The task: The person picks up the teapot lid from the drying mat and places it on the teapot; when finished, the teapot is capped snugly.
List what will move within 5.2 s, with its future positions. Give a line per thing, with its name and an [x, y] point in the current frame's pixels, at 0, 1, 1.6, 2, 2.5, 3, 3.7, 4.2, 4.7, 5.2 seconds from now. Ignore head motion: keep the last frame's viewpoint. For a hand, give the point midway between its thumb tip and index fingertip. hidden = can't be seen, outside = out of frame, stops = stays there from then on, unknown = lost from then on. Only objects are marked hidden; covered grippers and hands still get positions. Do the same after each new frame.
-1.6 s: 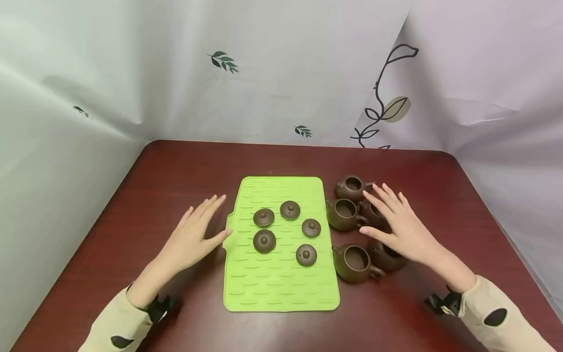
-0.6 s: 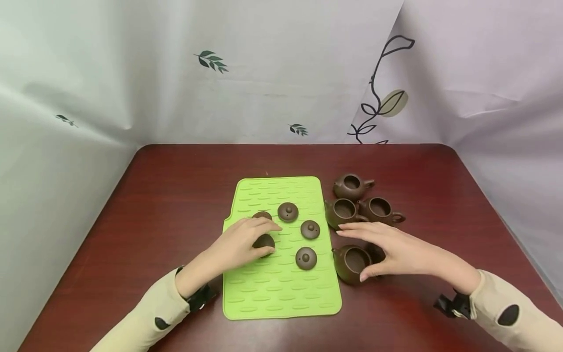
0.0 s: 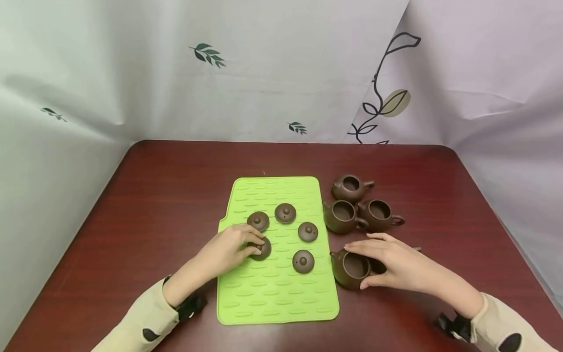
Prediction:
brown clay teapot lid: [259, 248] [304, 252] [353, 265] [358, 267] stops
left hand: [258, 252] [305, 252] [352, 265] [357, 269] [363, 266] [362, 271] [355, 267] [315, 258] [303, 266] [307, 261]
right hand: [351, 272] [349, 270] [352, 271] [354, 269] [358, 268] [357, 265] [378, 256] [389, 256] stops

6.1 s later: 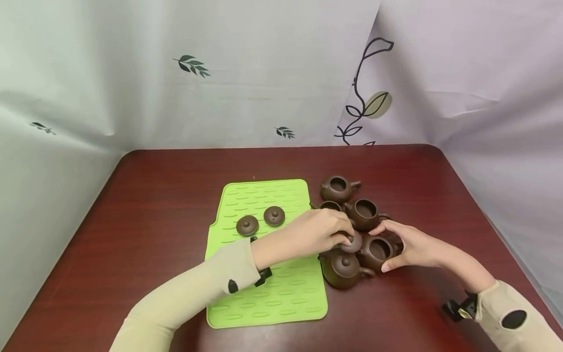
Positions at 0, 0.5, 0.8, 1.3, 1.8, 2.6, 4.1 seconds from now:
brown clay teapot lid: [351, 242] [374, 245] [379, 248] stops
left hand: [350, 243] [374, 246] [379, 249] [383, 253] [350, 229] [281, 216] [245, 222]
right hand: [374, 255] [375, 256] [377, 258] [379, 258] [375, 254] [352, 214] [330, 221]

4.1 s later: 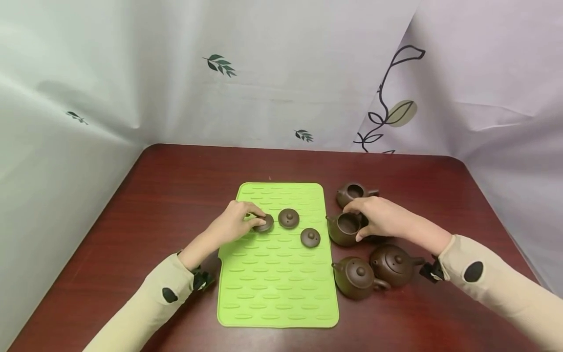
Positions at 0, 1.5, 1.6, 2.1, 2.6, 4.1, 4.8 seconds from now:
brown clay teapot lid: [263, 223] [350, 228] [350, 227] [350, 226] stops
brown clay teapot lid: [289, 218] [289, 218] [289, 218] [289, 218] [289, 218] [289, 218] [302, 207]
left hand: [262, 222] [351, 227] [351, 226] [355, 224] [353, 224] [288, 217] [300, 205]
right hand: [348, 227] [350, 228] [349, 229] [350, 229] [350, 225] [379, 222] [379, 222]

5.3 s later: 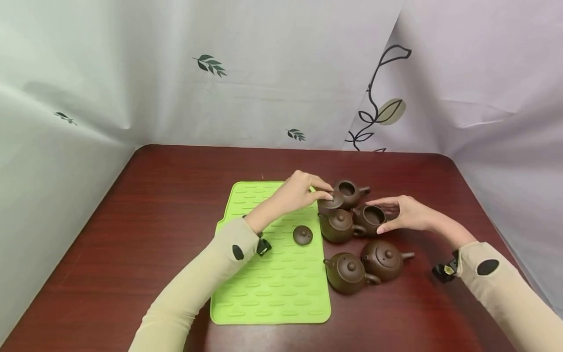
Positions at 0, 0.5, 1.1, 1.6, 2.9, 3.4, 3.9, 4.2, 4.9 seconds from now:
brown clay teapot lid: [331, 199] [361, 207] [373, 214] stops
small brown clay teapot lid: [303, 235] [303, 235] [303, 235] [303, 235] [303, 235] [300, 236] [300, 234] [299, 229] [311, 188]
left hand: [331, 195] [365, 204] [378, 212] [379, 213] [301, 232] [301, 237] [302, 237] [300, 230] [313, 185]
right hand: [371, 219] [373, 218] [373, 220] [370, 221] [349, 184] [344, 192] stops

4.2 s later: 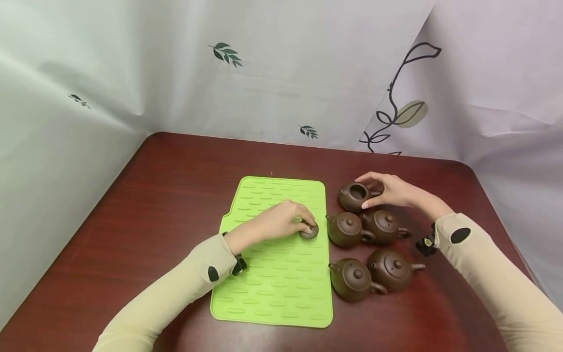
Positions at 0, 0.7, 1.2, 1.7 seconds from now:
small brown clay teapot lid: [309, 230] [323, 188] [348, 182] [359, 191]
left hand: [311, 231] [327, 186] [350, 177] [364, 186]

